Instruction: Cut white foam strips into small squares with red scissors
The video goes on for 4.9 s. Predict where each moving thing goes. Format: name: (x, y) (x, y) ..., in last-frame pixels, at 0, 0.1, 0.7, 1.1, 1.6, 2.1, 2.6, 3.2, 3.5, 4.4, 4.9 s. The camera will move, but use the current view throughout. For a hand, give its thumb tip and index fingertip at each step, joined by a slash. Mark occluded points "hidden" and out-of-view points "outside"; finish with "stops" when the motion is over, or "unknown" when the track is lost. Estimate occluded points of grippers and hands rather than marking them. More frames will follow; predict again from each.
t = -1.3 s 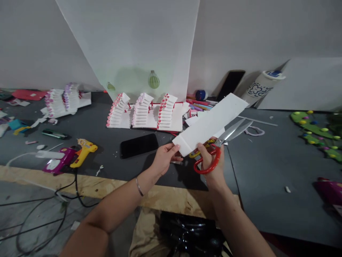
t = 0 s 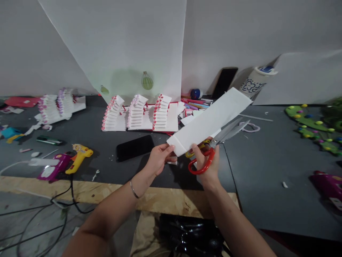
red and yellow handled scissors: (212, 144) (212, 144) (207, 145) (208, 146) (208, 145) (207, 145) (204, 143) (201, 156) (199, 162) (197, 164) (196, 164)
long white foam strip: (211, 121) (211, 122) (204, 125) (205, 126) (207, 122) (209, 123) (200, 119) (192, 106) (200, 107) (208, 110) (211, 112)
small white foam square: (176, 146) (175, 145) (179, 147) (179, 147) (179, 146) (179, 146) (173, 143) (165, 136) (169, 138) (172, 141) (172, 141)
left hand: (176, 147)/(177, 147) (176, 147)/(176, 146) (179, 150)/(178, 147) (180, 151)/(179, 148) (180, 150)/(179, 147) (179, 149)/(180, 147) (174, 144)/(174, 147) (165, 139)/(165, 138) (169, 141)/(169, 140) (172, 145)/(173, 142) (173, 145)/(174, 142)
right hand: (194, 146)/(203, 143) (194, 145)/(204, 143) (187, 148)/(199, 138) (189, 148)/(201, 137) (189, 148)/(203, 135) (188, 149)/(202, 135) (189, 148)/(198, 139) (197, 164)/(194, 157) (196, 174)/(195, 170) (190, 171)/(192, 168) (189, 173)/(192, 170)

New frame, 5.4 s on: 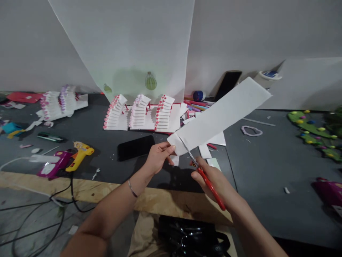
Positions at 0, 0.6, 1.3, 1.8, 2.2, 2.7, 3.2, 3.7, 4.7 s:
red and yellow handled scissors: (197, 166) (197, 166) (198, 166) (197, 165) (198, 162) (213, 150) (217, 148) (222, 147) (210, 150)
long white foam strip: (220, 116) (223, 116) (229, 113) (233, 117) (236, 157) (236, 157) (236, 157) (228, 154) (207, 145)
small white foam square: (176, 144) (178, 145) (178, 146) (181, 148) (182, 149) (183, 151) (175, 148) (177, 146) (180, 149)
small greenish-white foam square: hidden hidden hidden hidden hidden (182, 161) (182, 152) (182, 152) hidden
left hand: (178, 148)/(178, 146) (178, 149)/(179, 148) (179, 150)/(180, 150) (181, 152)/(182, 153) (182, 152)/(182, 154) (183, 153)/(182, 154) (176, 147)/(173, 151) (179, 148)/(175, 148) (183, 151)/(174, 153)
right hand: (189, 173)/(190, 169) (189, 172)/(191, 169) (188, 171)/(193, 169) (188, 169)/(191, 167) (190, 166)/(191, 166) (203, 155)/(203, 151) (205, 152)/(208, 147) (217, 153)/(220, 145) (204, 155)/(207, 146)

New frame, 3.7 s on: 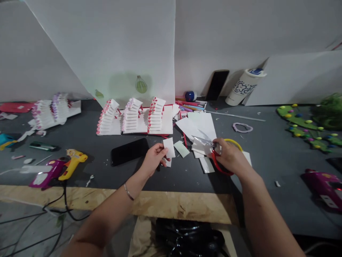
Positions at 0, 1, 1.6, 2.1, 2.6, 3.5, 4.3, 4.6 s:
red and yellow handled scissors: (215, 146) (201, 150) (204, 155) (207, 155) (206, 157) (202, 157) (201, 157) (199, 156)
long white foam strip: (220, 153) (196, 145) (203, 135) (206, 133) (207, 133) (196, 137) (198, 135) (198, 133)
small white foam square: (169, 148) (172, 151) (172, 150) (173, 150) stops
left hand: (171, 150)/(167, 150) (174, 153)/(166, 156) (173, 153)/(167, 155) (173, 153)/(168, 153) (174, 152)/(173, 155) (176, 156)/(175, 154) (176, 156)/(176, 154) (175, 153)/(175, 155)
right hand: (210, 153)/(212, 144) (195, 156)/(198, 146) (187, 154)/(202, 150) (189, 155)/(204, 150) (189, 157)/(201, 153) (183, 159)/(199, 151) stops

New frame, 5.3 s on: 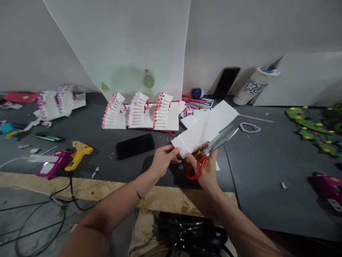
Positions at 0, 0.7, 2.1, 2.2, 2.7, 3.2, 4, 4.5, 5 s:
red and yellow handled scissors: (206, 151) (212, 166) (200, 166) (200, 166) (199, 166) (199, 167) (199, 165) (200, 160) (211, 146)
long white foam strip: (206, 129) (195, 114) (207, 118) (207, 118) (210, 121) (211, 121) (218, 123) (213, 146) (213, 146)
small white foam square: (181, 146) (170, 138) (175, 143) (175, 143) (178, 145) (178, 146) (181, 148) (176, 144) (179, 147)
small white foam square: hidden hidden hidden hidden hidden hidden hidden (182, 150) (173, 145)
left hand: (182, 149)/(181, 149) (170, 141)/(171, 144) (176, 146)/(176, 145) (177, 146)/(177, 145) (178, 147)/(179, 148) (179, 148)/(179, 149) (182, 151)/(182, 152) (178, 147)/(178, 148) (180, 149)/(175, 146)
right hand: (188, 155)/(203, 147) (209, 176)/(205, 167) (195, 174)/(194, 171) (194, 174)/(195, 171) (193, 174)/(194, 170) (191, 174)/(195, 171) (189, 170)/(193, 167) (193, 164)/(194, 163) (202, 150)/(207, 144)

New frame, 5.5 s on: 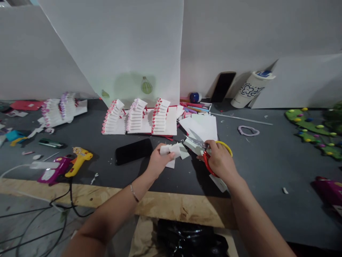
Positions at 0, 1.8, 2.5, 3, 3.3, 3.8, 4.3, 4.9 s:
red and yellow handled scissors: (206, 147) (237, 158) (209, 152) (208, 155) (207, 154) (205, 150) stops
long white foam strip: (203, 156) (197, 139) (201, 134) (200, 135) (198, 135) (193, 136) (186, 139) (188, 135)
small white foam square: (167, 150) (170, 147) (180, 154) (180, 154) (179, 153) (180, 155) stops
small white foam square: (175, 149) hidden (161, 143) stops
left hand: (175, 154)/(169, 150) (170, 147)/(163, 149) (180, 155)/(172, 157) (178, 155)/(171, 150) (179, 155)/(176, 154) (181, 161)/(174, 147) (180, 168)/(179, 151) (178, 163)/(175, 151)
right hand: (202, 153)/(205, 146) (218, 154)/(216, 144) (193, 155)/(203, 149) (191, 157)/(203, 152) (191, 157)/(202, 151) (190, 160)/(199, 149) (193, 161)/(198, 149) (195, 158)/(199, 149)

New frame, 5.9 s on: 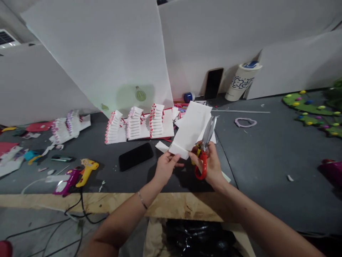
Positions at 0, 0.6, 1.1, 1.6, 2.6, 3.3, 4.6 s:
red and yellow handled scissors: (203, 148) (204, 148) (206, 153) (203, 156) (196, 162) stops
long white foam strip: (191, 128) (193, 128) (173, 121) (184, 124) (185, 125) (190, 126) (192, 127)
small white foam square: (178, 151) (179, 149) (164, 143) (171, 146) (171, 148) (174, 149) (177, 151)
left hand: (181, 155)/(180, 152) (182, 152)/(181, 149) (166, 145)/(167, 144) (172, 149)/(173, 150) (173, 150)/(174, 150) (175, 152)/(176, 150) (179, 155)/(179, 155)
right hand: (188, 155)/(199, 146) (189, 154)/(199, 147) (201, 164)/(201, 152) unknown

